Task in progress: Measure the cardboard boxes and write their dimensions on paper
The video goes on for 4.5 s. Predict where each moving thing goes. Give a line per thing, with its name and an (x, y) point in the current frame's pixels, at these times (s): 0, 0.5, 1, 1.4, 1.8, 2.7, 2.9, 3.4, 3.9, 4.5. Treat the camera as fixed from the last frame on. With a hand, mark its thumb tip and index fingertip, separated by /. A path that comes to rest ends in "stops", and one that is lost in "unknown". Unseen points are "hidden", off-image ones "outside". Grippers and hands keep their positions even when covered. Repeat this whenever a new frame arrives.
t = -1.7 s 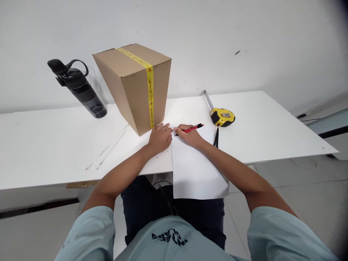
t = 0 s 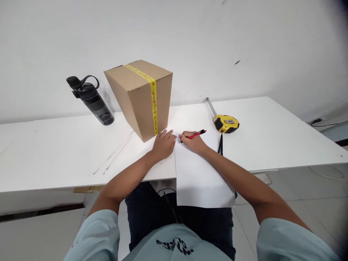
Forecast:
red and black pen: (192, 136) (193, 136) (192, 137) (194, 135) (193, 137) (193, 136) (193, 136) (194, 136) (194, 140) (185, 121)
right hand: (177, 135)/(186, 142) (177, 135)/(186, 142) (177, 134)/(187, 141) (179, 133)/(188, 140) (178, 134)/(187, 141) (179, 133)/(188, 141) (179, 132)/(188, 140) (179, 133)/(188, 141) (181, 132)/(182, 132) (197, 123)/(201, 116)

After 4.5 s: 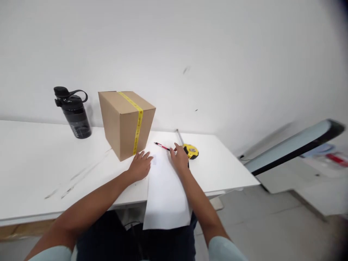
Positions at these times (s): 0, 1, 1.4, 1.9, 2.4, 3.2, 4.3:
cardboard box with yellow tape: (126, 123) (126, 123) (126, 123) (126, 123) (126, 123) (135, 129) (143, 133)
yellow and black tape measure: (191, 152) (190, 116) (186, 112) (180, 126) (203, 111) (173, 110) (183, 113)
left hand: (150, 163)/(153, 159) (152, 168)/(154, 163) (151, 169)/(153, 163) (170, 165)/(160, 135) (197, 126)/(185, 122) (137, 114)/(114, 93) (126, 126)/(122, 109)
right hand: (174, 150)/(176, 145) (176, 120)/(206, 109) (169, 120)/(199, 120) (159, 124)/(174, 114) (183, 124)/(205, 103) (163, 120)/(173, 106) (180, 124)/(180, 107)

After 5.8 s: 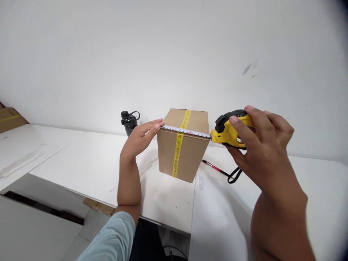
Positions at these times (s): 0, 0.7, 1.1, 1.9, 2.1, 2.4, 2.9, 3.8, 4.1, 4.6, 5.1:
cardboard box with yellow tape: (183, 144) (183, 144) (183, 144) (187, 142) (185, 142) (185, 140) (165, 138) (189, 158) (184, 153) stops
yellow and black tape measure: (234, 130) (235, 130) (236, 129) (246, 127) (263, 122) (241, 126) (211, 136) (245, 124) (237, 125) (245, 124) (233, 128)
left hand: (161, 125)/(167, 123) (163, 123)/(168, 123) (161, 125)/(163, 119) (164, 118)/(165, 118) (163, 114)/(169, 116) (162, 113)/(172, 114) (151, 116)/(151, 111) (186, 165)/(188, 148) (185, 160)/(186, 148) (197, 172)/(197, 153) unknown
right hand: (233, 139)/(234, 118) (230, 141)/(227, 120) (230, 141)/(225, 121) (237, 136)/(236, 116) (231, 136)/(285, 103) (249, 117)/(236, 118) (223, 124)/(202, 129) (226, 133)/(253, 104) (220, 134)/(254, 105) (223, 133)/(256, 98) (219, 138)/(235, 112)

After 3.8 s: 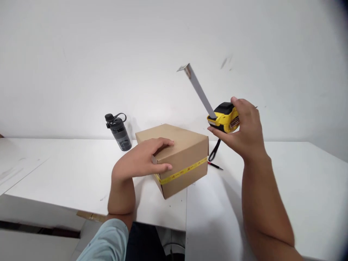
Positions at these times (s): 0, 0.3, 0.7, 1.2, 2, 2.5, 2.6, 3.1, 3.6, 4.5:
cardboard box with yellow tape: (175, 158) (171, 153) (171, 151) (170, 153) (159, 159) (167, 154) (168, 154) (171, 153) (170, 152) (172, 150)
yellow and black tape measure: (225, 118) (216, 120) (223, 118) (213, 123) (214, 139) (222, 144) (224, 144) (222, 143) (221, 142) (221, 137)
left hand: (172, 166)/(174, 147) (172, 160)/(172, 147) (186, 170)/(185, 151) unknown
right hand: (208, 128)/(229, 98) (203, 130)/(228, 99) (205, 129)/(230, 92) (202, 134)/(212, 108) (206, 149)/(202, 137) (210, 149)/(210, 144) (212, 150)/(212, 143) (215, 151)/(216, 143) (206, 155)/(221, 142) (207, 150)/(239, 133)

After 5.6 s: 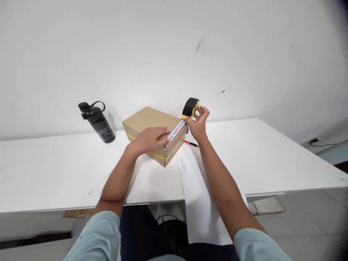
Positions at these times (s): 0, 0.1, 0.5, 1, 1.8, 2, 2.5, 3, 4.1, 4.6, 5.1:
yellow and black tape measure: (190, 108) (191, 109) (192, 107) (193, 107) (190, 128) (192, 126) (194, 129) hidden (186, 134) hidden hidden
left hand: (171, 139)/(172, 133) (171, 140)/(173, 133) (171, 139)/(175, 134) (172, 138)/(173, 133) (161, 133)/(168, 133) (161, 133)/(169, 133) (179, 146)/(174, 133) (170, 155)/(174, 142) (184, 150)/(183, 117) unknown
right hand: (185, 119)/(198, 108) (185, 119)/(198, 108) (187, 117)/(198, 109) (188, 116)/(205, 103) (186, 117)/(184, 123) (188, 119)/(187, 121) (199, 118)/(195, 121) unknown

